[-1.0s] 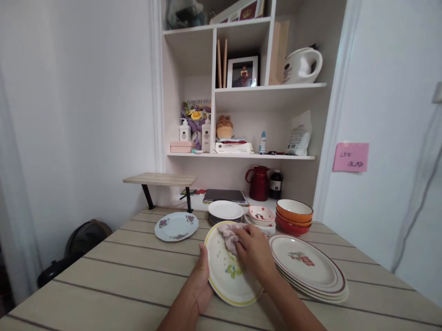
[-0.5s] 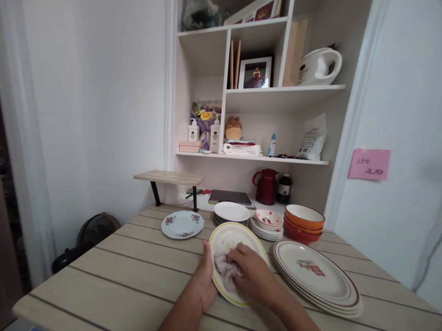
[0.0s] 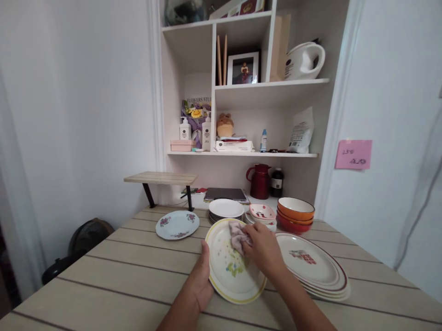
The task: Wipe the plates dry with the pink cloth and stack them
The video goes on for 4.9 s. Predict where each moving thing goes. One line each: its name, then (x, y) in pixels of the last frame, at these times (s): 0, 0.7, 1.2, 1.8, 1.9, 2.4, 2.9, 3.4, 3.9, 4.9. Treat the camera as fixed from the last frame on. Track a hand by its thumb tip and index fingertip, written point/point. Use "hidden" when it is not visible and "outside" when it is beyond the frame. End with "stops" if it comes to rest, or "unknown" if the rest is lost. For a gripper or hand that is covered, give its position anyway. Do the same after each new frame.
yellow-rimmed floral plate: (235, 260) (234, 259) (231, 257) (235, 261) (234, 261) (232, 259) (234, 261) (230, 256) (231, 256) (241, 271)
pink cloth: (239, 237) (219, 245) (240, 253) (225, 236) (234, 234) (226, 273) (236, 234) (219, 269) (234, 232) (220, 229)
left hand: (206, 241)/(230, 240) (209, 240)/(229, 237) (208, 241)/(229, 240) (207, 239)/(229, 237) (207, 240)/(228, 237) (205, 239)/(230, 239) (207, 239)/(229, 238) (206, 238)/(228, 238) (212, 240)/(227, 238) (227, 253)/(231, 245)
right hand: (246, 243)/(242, 235) (227, 250)/(219, 237) (252, 259)/(244, 251) (232, 243)/(227, 232) (240, 239)/(236, 231) (237, 276)/(228, 269) (244, 240)/(239, 231) (233, 275)/(219, 264) (243, 238)/(237, 225) (233, 239)/(220, 228)

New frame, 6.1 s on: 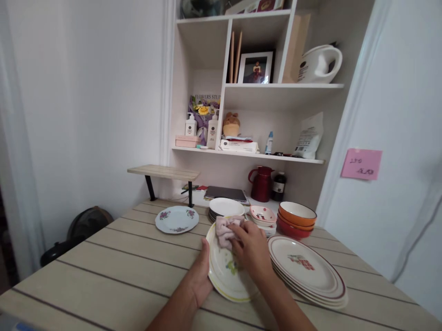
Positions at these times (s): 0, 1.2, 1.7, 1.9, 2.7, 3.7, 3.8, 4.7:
yellow-rimmed floral plate: (233, 261) (228, 254) (227, 255) (230, 259) (228, 246) (220, 261) (218, 261) (215, 259)
pink cloth: (227, 231) (235, 237) (216, 254) (222, 248) (223, 237) (244, 258) (243, 255) (213, 238)
left hand: (206, 237)/(230, 237) (206, 235)/(225, 234) (211, 236)/(225, 238) (218, 241)/(222, 237) (203, 235)/(189, 228) (236, 271)/(248, 252) (236, 270)/(247, 248) (210, 241)/(211, 230)
right hand: (235, 239)/(227, 228) (242, 245)/(236, 233) (225, 264)/(214, 243) (230, 256)/(224, 225) (241, 239)/(233, 241) (245, 234)/(227, 242) (243, 235)/(224, 242) (239, 236)/(218, 238)

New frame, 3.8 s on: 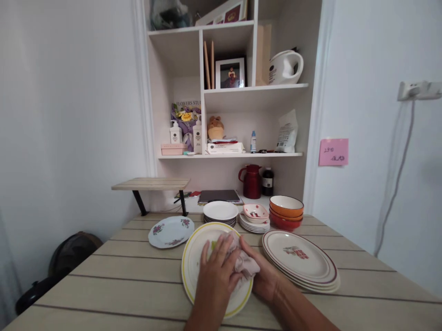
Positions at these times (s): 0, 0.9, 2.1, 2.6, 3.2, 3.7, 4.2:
yellow-rimmed floral plate: (218, 269) (214, 268) (227, 250) (224, 263) (222, 263) (222, 267) (234, 249)
pink cloth: (242, 258) (210, 245) (197, 238) (198, 235) (213, 228) (223, 232) (248, 272)
left hand: (236, 275)/(244, 251) (207, 250)/(207, 238) (195, 247)/(194, 234) (199, 244)/(200, 229) (214, 239)/(214, 222) (224, 240)/(227, 228) (246, 281)/(260, 268)
right hand: (238, 238)/(221, 249) (235, 239)/(215, 246) (244, 232)/(229, 236) (237, 238)/(222, 245) (238, 237)/(221, 246) (240, 238)/(223, 249) (251, 230)/(232, 241)

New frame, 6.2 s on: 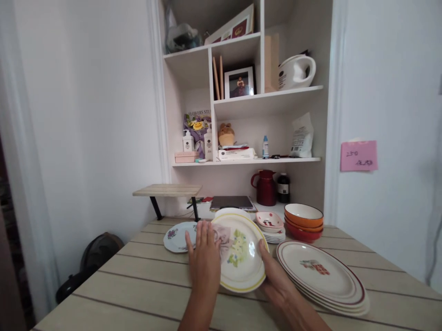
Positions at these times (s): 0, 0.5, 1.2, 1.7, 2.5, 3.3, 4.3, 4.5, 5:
yellow-rimmed floral plate: (237, 252) (225, 273) (232, 260) (234, 259) (228, 265) (236, 252) stops
pink cloth: (218, 239) (244, 270) (242, 246) (241, 245) (224, 233) (246, 256) (216, 238) (218, 230) (257, 255)
left hand: (215, 239)/(213, 224) (229, 266)/(236, 244) (239, 272)/(249, 248) (238, 264)/(243, 242) (226, 240)/(228, 225) (240, 265)/(247, 245) (214, 249)/(214, 230) (219, 239)/(217, 222) (257, 270)/(267, 250)
right hand: (256, 239)/(239, 239) (246, 246)/(228, 250) (254, 239)/(235, 242) (258, 238)/(237, 240) (249, 242)/(228, 245) (257, 238)/(236, 239) (254, 239)/(233, 239) (252, 240)/(232, 241) (258, 237)/(239, 241)

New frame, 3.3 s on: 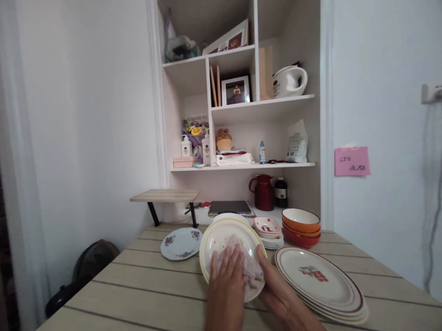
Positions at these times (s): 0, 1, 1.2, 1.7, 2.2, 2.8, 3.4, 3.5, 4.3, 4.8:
yellow-rimmed floral plate: (233, 259) (231, 261) (230, 262) (232, 263) (238, 259) (234, 268) (252, 249) (251, 248) (250, 254) (255, 259)
pink cloth: (243, 263) (213, 244) (215, 236) (254, 262) (213, 258) (211, 248) (223, 248) (222, 248) (210, 265) (211, 269)
left hand: (237, 272)/(244, 251) (211, 256)/(211, 236) (216, 246)/(214, 228) (254, 277)/(264, 257) (204, 270)/(212, 247) (210, 243)/(207, 234) (231, 253)/(227, 253) (226, 253)/(214, 246) (203, 254)/(200, 243) (207, 262)/(203, 256)
right hand: (254, 244)/(234, 246) (251, 245)/(230, 246) (249, 247)/(229, 247) (255, 243)/(236, 247) (258, 242)/(240, 243) (251, 246)/(238, 248) (266, 242)/(257, 240) (266, 242)/(257, 239) (263, 243)/(256, 241) (263, 248)/(260, 249)

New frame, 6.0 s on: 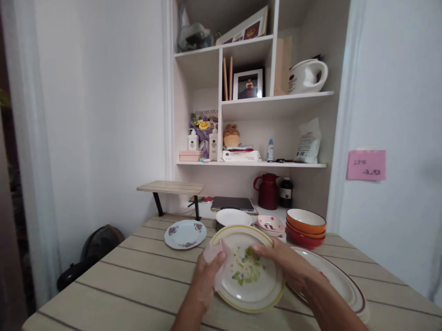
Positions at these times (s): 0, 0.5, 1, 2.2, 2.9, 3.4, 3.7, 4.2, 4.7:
yellow-rimmed floral plate: (247, 268) (240, 250) (244, 239) (245, 247) (240, 257) (241, 248) (244, 239) (246, 259) (243, 261)
pink cloth: (216, 257) (218, 248) (224, 244) (223, 250) (214, 244) (217, 245) (226, 254) (216, 246) (214, 245)
left hand: (227, 255)/(226, 242) (227, 243)/(224, 239) (235, 240)/(235, 233) (234, 245)/(236, 241) (227, 250)/(222, 236) (231, 247)/(226, 236) (242, 251)/(237, 241) (231, 257)/(228, 239) (228, 250)/(227, 240)
right hand: (252, 246)/(243, 237) (252, 235)/(255, 229) (254, 239)/(247, 234) (261, 239)/(264, 235) (257, 244)/(257, 225) (253, 240)/(251, 238) (257, 239)/(249, 235) (265, 237)/(263, 222) (255, 241)/(254, 236)

